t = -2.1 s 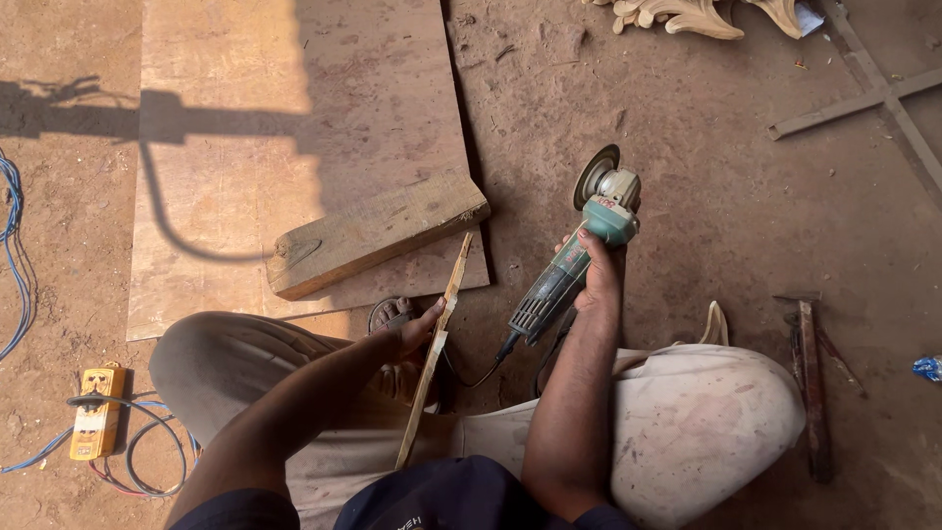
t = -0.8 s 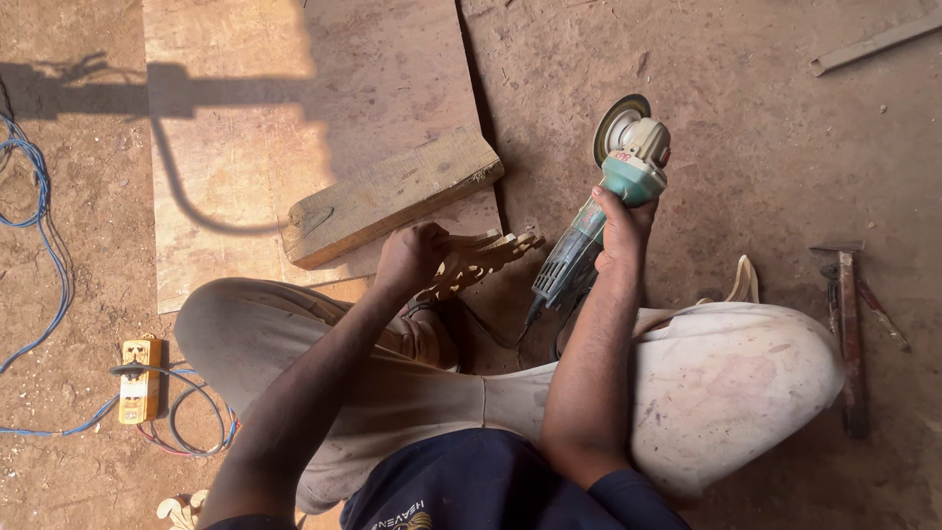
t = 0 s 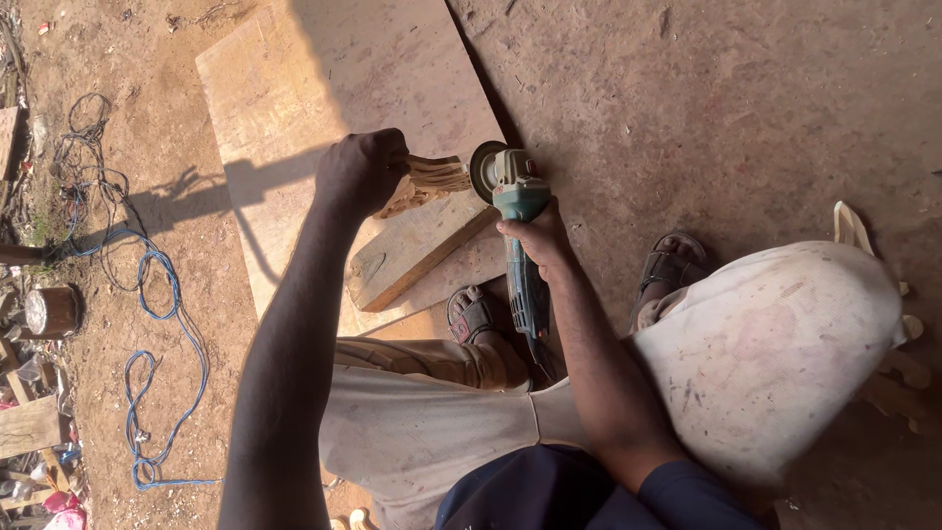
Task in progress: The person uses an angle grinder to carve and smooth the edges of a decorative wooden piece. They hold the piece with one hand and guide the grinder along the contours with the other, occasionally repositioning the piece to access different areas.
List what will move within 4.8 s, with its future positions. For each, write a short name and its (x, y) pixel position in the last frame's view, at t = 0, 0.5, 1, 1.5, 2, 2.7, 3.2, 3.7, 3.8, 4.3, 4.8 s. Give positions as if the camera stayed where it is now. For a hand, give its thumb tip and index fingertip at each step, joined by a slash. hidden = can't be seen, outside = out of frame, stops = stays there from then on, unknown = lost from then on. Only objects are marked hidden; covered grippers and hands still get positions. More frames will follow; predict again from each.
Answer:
teal angle grinder: (523, 228) (511, 235) (507, 240) (507, 231) (506, 239) (526, 231) (527, 226) (542, 225) (540, 228) (532, 229) (531, 230)
carved decorative wooden piece: (427, 180) (433, 183) (437, 183) (439, 188) (440, 193) (437, 192) (450, 186) (411, 210) (405, 222) (407, 217) (460, 184)
left hand: (408, 163)/(398, 162) (424, 169)/(412, 165) (429, 173)/(417, 169) (427, 176)/(416, 173) (431, 180)/(419, 175) (424, 180)/(415, 174) (450, 165)/(437, 162) (373, 201)/(363, 199) (360, 216)/(349, 216) (378, 212)/(377, 214) (433, 176)/(433, 181)
right hand: (501, 224)/(516, 200) (491, 236)/(507, 200) (489, 240)/(493, 212) (491, 241)/(524, 199) (490, 244)/(497, 211) (509, 239)/(545, 201) (508, 235)/(542, 200) (523, 230)/(558, 204) (520, 233)/(555, 205) (517, 245)/(553, 205) (515, 245)/(551, 204)

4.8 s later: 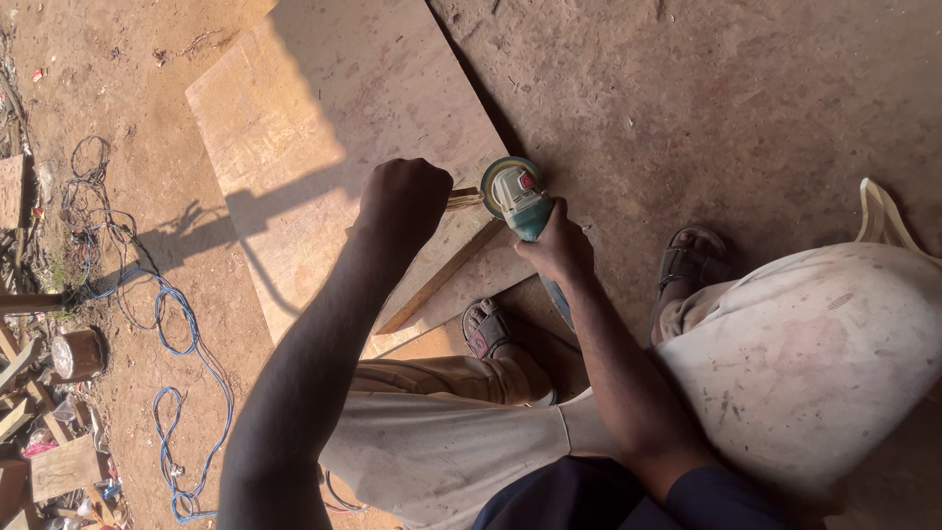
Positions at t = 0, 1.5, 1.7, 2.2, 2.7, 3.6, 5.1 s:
teal angle grinder: (534, 231) (538, 247) (525, 243) (538, 256) (519, 258) (562, 222) (538, 209)
carved decorative wooden piece: (455, 200) (435, 201) (437, 200) (406, 217) (388, 254) (435, 222) (396, 170)
left hand: (426, 195)/(426, 200) (404, 189)/(406, 189) (408, 184)/(408, 183) (360, 223)/(363, 221) (345, 273)/(346, 269) (412, 298)/(419, 267) (370, 129)/(344, 146)
right hand: (520, 248)/(553, 202) (519, 248)/(538, 221) (509, 256)/(539, 211) (518, 251)/(529, 229) (499, 263)/(521, 225) (540, 214)/(546, 196) (527, 205)/(526, 193)

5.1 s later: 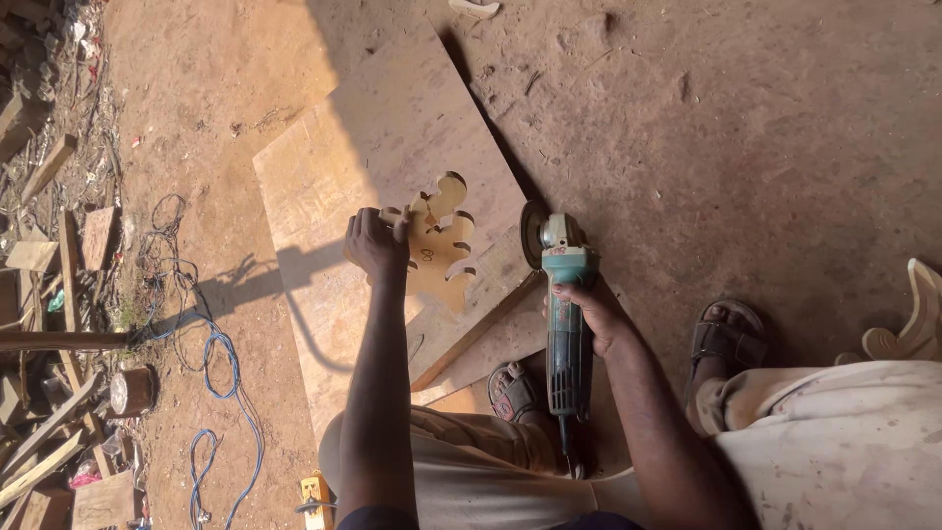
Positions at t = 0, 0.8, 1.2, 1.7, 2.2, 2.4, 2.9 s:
teal angle grinder: (568, 294) (522, 299) (518, 300) (522, 297) (523, 295) (525, 295) (535, 295)
carved decorative wooden piece: (431, 246) (397, 226) (397, 224) (386, 219) (388, 215) (393, 217) (386, 233)
left hand: (411, 209)/(385, 222) (375, 199)/(339, 210) (375, 198)/(336, 203) (392, 197)/(341, 201) (410, 204)/(356, 209) (418, 204)/(363, 213) (381, 191)/(343, 207)
right hand: (558, 291)/(556, 278) (515, 293)/(507, 276) (512, 296)/(502, 283) (515, 294)/(508, 274) (513, 294)/(510, 271) (513, 294)/(510, 272) (521, 289)/(521, 263)

